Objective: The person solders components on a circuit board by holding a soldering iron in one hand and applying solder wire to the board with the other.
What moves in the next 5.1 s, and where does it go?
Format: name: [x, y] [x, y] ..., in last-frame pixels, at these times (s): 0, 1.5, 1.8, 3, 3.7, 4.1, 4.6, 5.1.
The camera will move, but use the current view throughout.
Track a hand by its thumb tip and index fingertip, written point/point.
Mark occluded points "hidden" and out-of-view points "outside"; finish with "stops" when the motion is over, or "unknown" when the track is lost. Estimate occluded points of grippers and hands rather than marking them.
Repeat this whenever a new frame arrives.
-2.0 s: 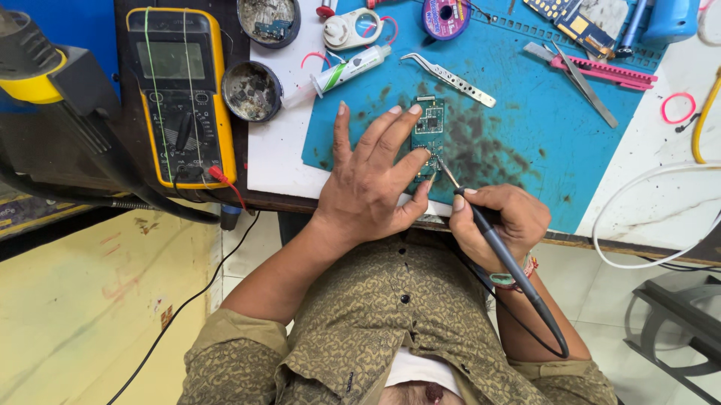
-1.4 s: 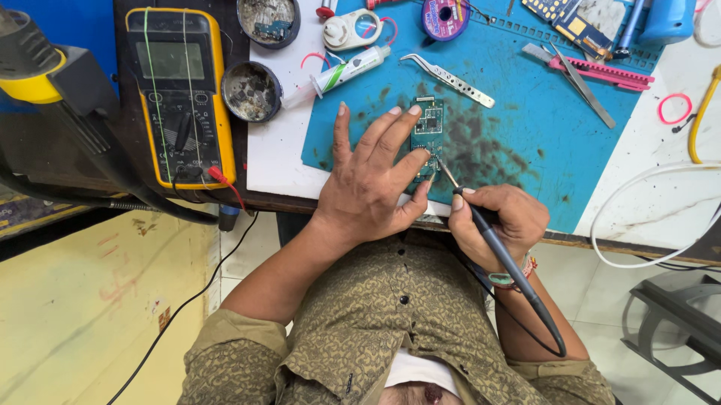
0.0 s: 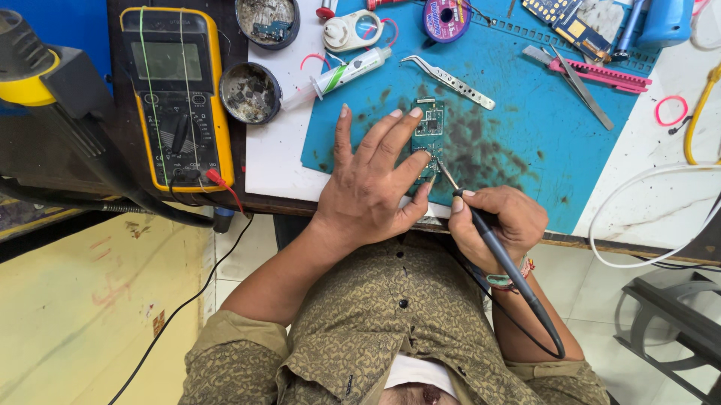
green circuit board: [426, 143] [427, 143] [427, 142] [431, 141] [430, 133] [439, 136] [445, 148] [447, 148]
left hand: [427, 187]/[422, 157] [427, 188]/[423, 157] [427, 188]/[423, 157] [431, 184]/[421, 152] [410, 182]/[431, 144] [413, 176]/[425, 137] [411, 187]/[417, 170] [409, 188]/[416, 170]
right hand: [460, 199]/[472, 197] [459, 200]/[471, 198] [460, 199]/[472, 198] [475, 197]/[487, 194] [476, 204]/[498, 199] [462, 205]/[477, 206] [452, 202]/[469, 205] [449, 202]/[467, 205]

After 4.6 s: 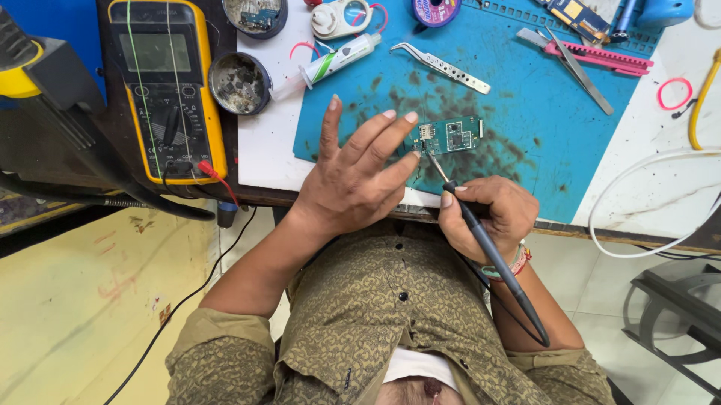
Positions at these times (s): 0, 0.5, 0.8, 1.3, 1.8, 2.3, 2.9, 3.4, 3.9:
soldering iron with dark grey handle: [481, 235] [479, 233] [479, 233] [478, 233] [479, 235] [480, 235] [479, 235] [479, 235] [501, 238]
left hand: [406, 177]/[412, 160] [404, 178]/[411, 160] [405, 178]/[410, 159] [406, 179]/[411, 159] [407, 178]/[411, 160] [407, 179]/[411, 161] [407, 179]/[411, 161] [408, 179]/[412, 160] [408, 171]/[424, 134]
right hand: [448, 191]/[465, 194] [444, 191]/[463, 194] [445, 190]/[463, 192] [444, 190]/[463, 193] [443, 192]/[460, 194] [446, 190]/[464, 193] [445, 190]/[462, 193] [444, 190]/[463, 193] [471, 187]/[480, 176]

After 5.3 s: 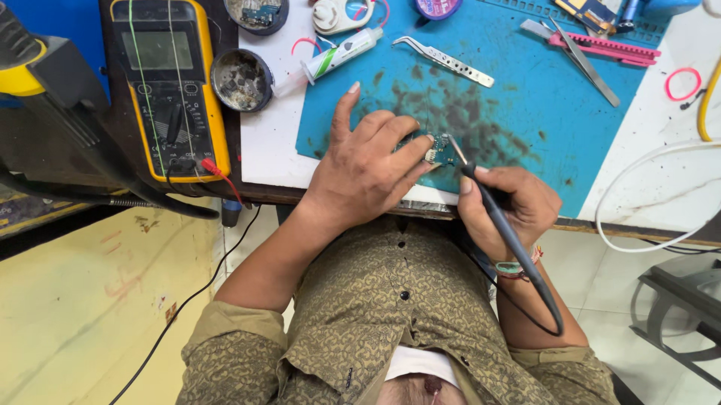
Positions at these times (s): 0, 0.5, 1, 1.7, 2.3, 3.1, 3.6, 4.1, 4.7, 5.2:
soldering iron with dark grey handle: [501, 222] [492, 228] [491, 228] [491, 229] [489, 229] [508, 226] [499, 234] [480, 232] stops
green circuit board: [415, 154] [413, 152] [412, 153] [412, 152] [411, 153] [412, 148] [418, 121] [413, 116] stops
left hand: [427, 168]/[427, 141] [428, 169]/[427, 137] [427, 169]/[427, 138] [428, 169]/[427, 137] [427, 168]/[427, 138] [429, 167]/[434, 136] [415, 176]/[415, 140] [417, 178]/[417, 157] stops
right hand: [469, 177]/[482, 171] [458, 184]/[472, 183] [457, 185]/[471, 182] [457, 183]/[471, 182] [456, 184]/[470, 181] [487, 184]/[506, 177] [473, 189]/[485, 182] [451, 187]/[462, 184] stops

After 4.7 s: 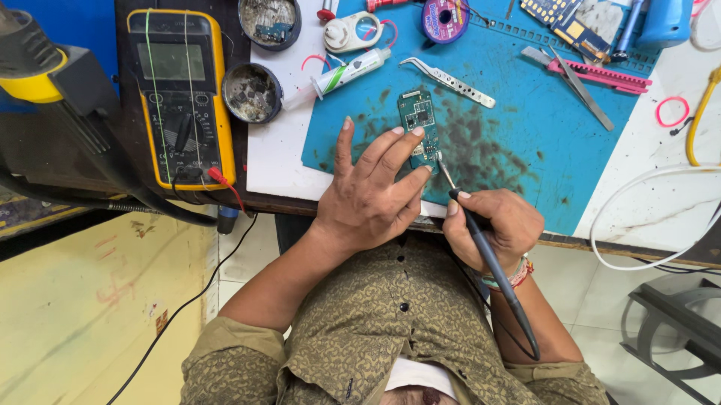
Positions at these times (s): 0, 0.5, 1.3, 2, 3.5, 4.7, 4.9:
soldering iron with dark grey handle: [482, 245] [480, 242] [481, 246] [482, 242] [505, 245] [475, 243] [475, 243]
green circuit board: [420, 130] [421, 129] [421, 133] [421, 128] [446, 136] [432, 131] [433, 132]
left hand: [423, 191]/[424, 171] [422, 191]/[424, 169] [423, 193]/[425, 170] [421, 191]/[424, 168] [432, 170]/[448, 107] [413, 188]/[408, 172] [413, 187]/[408, 173]
right hand: [454, 200]/[465, 197] [453, 201]/[464, 196] [454, 198]/[465, 195] [454, 199]/[465, 196] [483, 206]/[495, 198] [439, 203]/[453, 197] [441, 204]/[455, 198]

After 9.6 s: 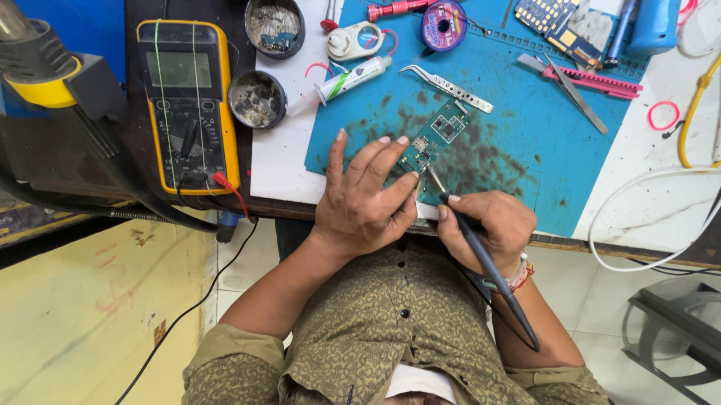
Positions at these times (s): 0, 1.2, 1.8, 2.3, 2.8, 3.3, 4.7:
soldering iron with dark grey handle: [477, 247] [479, 250] [491, 258] [493, 264] [491, 262] [488, 254] [491, 260]
right hand: [443, 207]/[455, 201] [444, 207]/[456, 203] [457, 212]/[467, 212] [457, 223]/[468, 224] [455, 218]/[469, 222] [461, 211]/[471, 210] [458, 216]/[469, 219]

